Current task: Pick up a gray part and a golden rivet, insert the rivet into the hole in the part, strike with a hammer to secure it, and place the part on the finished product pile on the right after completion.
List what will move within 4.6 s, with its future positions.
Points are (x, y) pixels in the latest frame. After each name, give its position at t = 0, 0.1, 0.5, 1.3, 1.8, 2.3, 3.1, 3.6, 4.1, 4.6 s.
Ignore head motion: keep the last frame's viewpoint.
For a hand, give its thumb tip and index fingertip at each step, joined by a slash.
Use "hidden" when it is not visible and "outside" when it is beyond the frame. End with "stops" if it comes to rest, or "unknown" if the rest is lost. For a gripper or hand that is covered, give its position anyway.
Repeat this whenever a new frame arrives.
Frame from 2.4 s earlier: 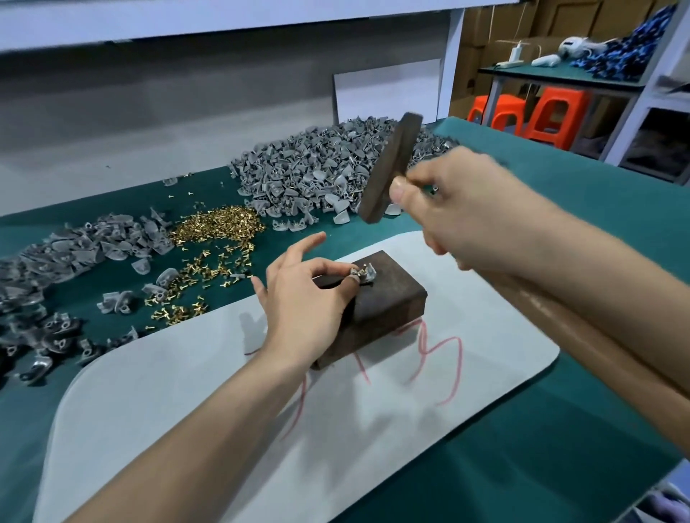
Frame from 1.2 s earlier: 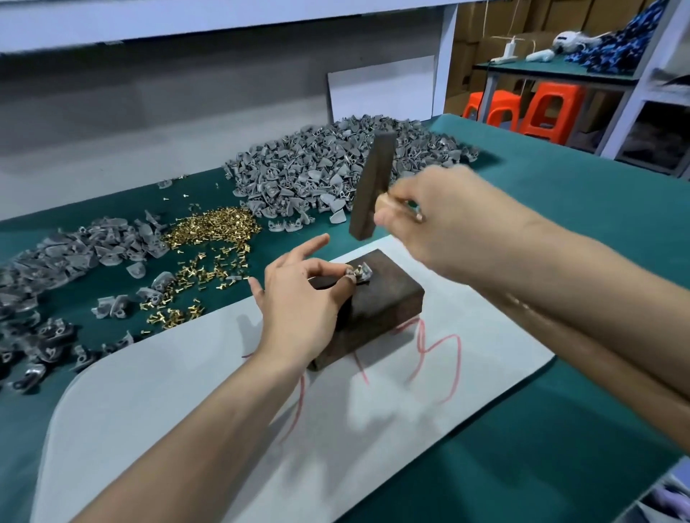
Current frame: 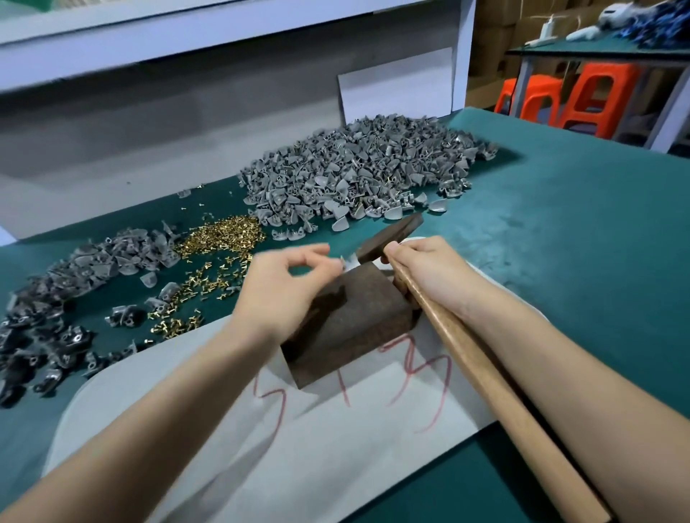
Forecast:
hammer with wooden handle: (466, 350) (468, 347) (468, 349) (470, 349) (470, 346) (470, 347) (460, 369) stops
gray plastic part: (348, 262) (339, 186) hidden hidden hidden hidden hidden hidden hidden hidden
gray plastic part: hidden hidden hidden (222, 259) (354, 307) (354, 307) (354, 307) (357, 311) (350, 295) (348, 298)
golden rivet: hidden hidden hidden hidden hidden hidden (334, 273) (342, 287) (348, 288) (348, 298)
left hand: (348, 257)/(352, 271) (328, 174)/(334, 184) (170, 270)/(156, 260) (208, 254)/(218, 241) (215, 275)/(222, 259) (195, 294)/(206, 295) (328, 274)/(336, 278) (336, 311)/(331, 292) (357, 306)/(347, 286) (340, 308)/(347, 277)
right hand: (386, 246)/(387, 272) (389, 246)/(385, 267) (402, 259)/(421, 279) (394, 257)/(405, 264) (394, 254)/(403, 258) (396, 256)/(405, 259) (338, 275)/(333, 269) (346, 288)/(349, 290) (351, 288)/(349, 289) (351, 300)/(348, 299)

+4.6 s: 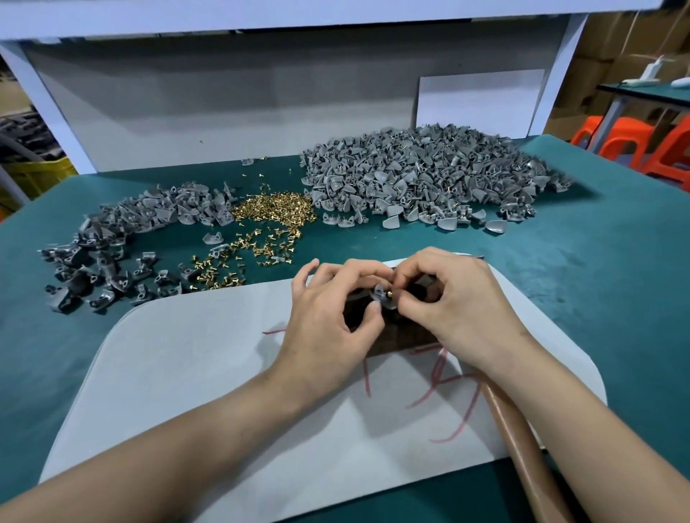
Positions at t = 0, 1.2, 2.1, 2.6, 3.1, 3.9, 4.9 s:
gray plastic part: (384, 295) (389, 287) (388, 287) (389, 286) stops
left hand: (381, 301)/(397, 271) (403, 302)/(388, 282) (396, 302)/(383, 289) (397, 302)/(386, 287) (395, 301)/(387, 284) (396, 303)/(387, 286) (386, 293)/(388, 271)

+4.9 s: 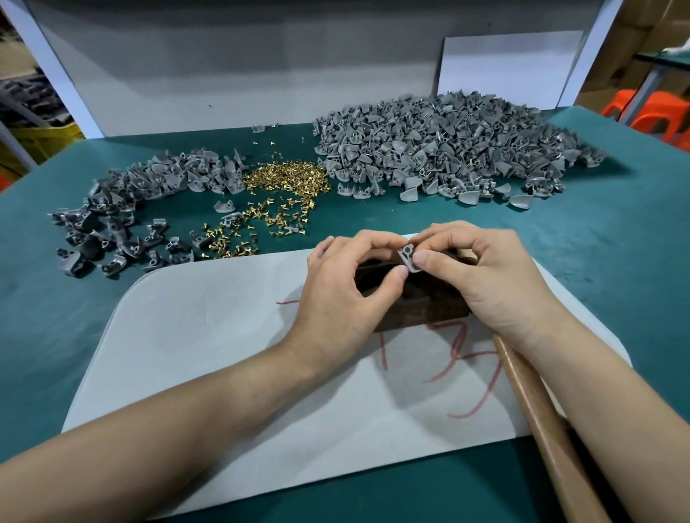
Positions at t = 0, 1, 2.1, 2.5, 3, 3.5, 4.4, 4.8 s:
hammer with wooden handle: (516, 367) (516, 367) (576, 366) (562, 363) (555, 337) (552, 339) (579, 341) (567, 344)
left hand: (408, 266)/(411, 243) (416, 267)/(417, 246) (393, 263)/(391, 260) (389, 265)/(388, 262) stops
right hand: (408, 260)/(414, 261) (410, 263)/(413, 269) (453, 246)/(465, 228) (432, 221)/(461, 255) (440, 217)/(470, 252) (414, 211)/(470, 281) (417, 187)/(468, 230) (411, 185)/(451, 234)

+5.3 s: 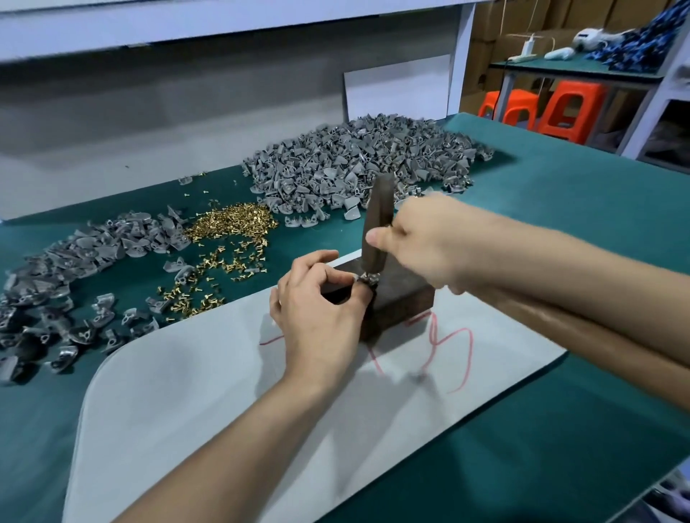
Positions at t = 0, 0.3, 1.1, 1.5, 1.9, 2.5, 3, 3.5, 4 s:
hammer with wooden handle: (515, 307) (518, 300) (509, 307) (512, 295) (496, 283) (475, 309) (467, 317) (475, 322) (467, 328)
gray plastic part: (370, 279) (372, 277) (371, 278) (373, 275) (376, 275) (376, 275) (379, 223) hidden hidden
golden rivet: (368, 276) (370, 276) (371, 275) (371, 275) (374, 274) (371, 272) (375, 219) hidden hidden
left hand: (362, 281)/(362, 286) (362, 281)/(364, 286) (362, 281)/(365, 286) (362, 279)/(366, 286) (365, 284)/(370, 290) (361, 279)/(369, 288) (369, 210)/(369, 219) (145, 259)/(109, 261) (121, 264)/(133, 255)
right hand: (364, 222)/(409, 252) (365, 214)/(410, 248) (375, 209)/(404, 241) (370, 208)/(410, 246) (418, 187)/(425, 225) (418, 217)/(418, 256) (415, 244)/(413, 257) (432, 239)/(448, 239) (424, 244)/(439, 240)

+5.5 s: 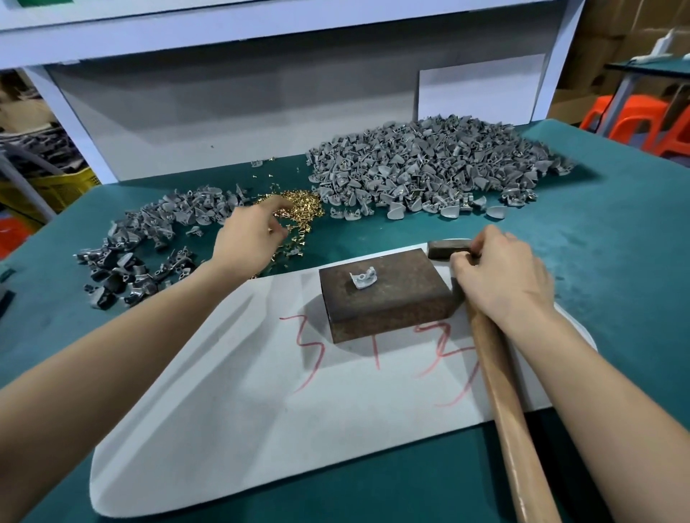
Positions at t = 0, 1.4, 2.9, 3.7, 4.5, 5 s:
hammer with wooden handle: (489, 347) (457, 374) stops
golden rivet: hidden (397, 248) (372, 273) stops
left hand: (279, 227)/(292, 204) (359, 234)/(371, 211) (365, 278)/(369, 260) (368, 291)/(366, 262) stops
right hand: (462, 249)/(478, 245) (404, 252)/(403, 249) (371, 275)/(372, 275) (369, 272)/(369, 274) (372, 276)/(371, 278) (371, 277)/(370, 280)

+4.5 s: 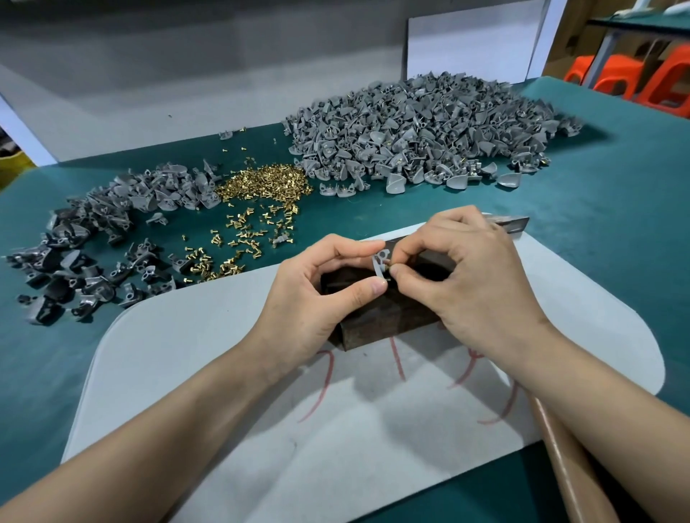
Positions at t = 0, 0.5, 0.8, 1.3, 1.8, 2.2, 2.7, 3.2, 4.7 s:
hammer with wooden handle: (546, 412) (546, 412) (546, 412) (546, 412) (546, 412) (523, 341) (568, 326) (552, 379) (526, 328)
gray plastic part: (381, 264) (381, 264) (381, 263) (380, 265) (376, 263) (369, 267) (371, 270) (386, 272) (367, 255)
golden rivet: (387, 266) (388, 265) (387, 265) (385, 266) (384, 267) (376, 265) (375, 266) hidden (365, 252)
left hand: (385, 286)/(385, 250) (385, 291)/(383, 251) (384, 289)/(382, 252) (384, 290)/(382, 253) (381, 286)/(379, 251) (378, 285)/(360, 256) (368, 276)/(361, 257) (371, 279)/(371, 275) (356, 261)/(354, 268)
right hand: (387, 266)/(389, 270) (387, 267)/(387, 272) (387, 267)/(389, 272) (386, 267)/(387, 273) (385, 267)/(379, 268) (467, 246)/(498, 236) (483, 248)/(494, 239) (390, 212)/(412, 252) (372, 173)/(415, 213)

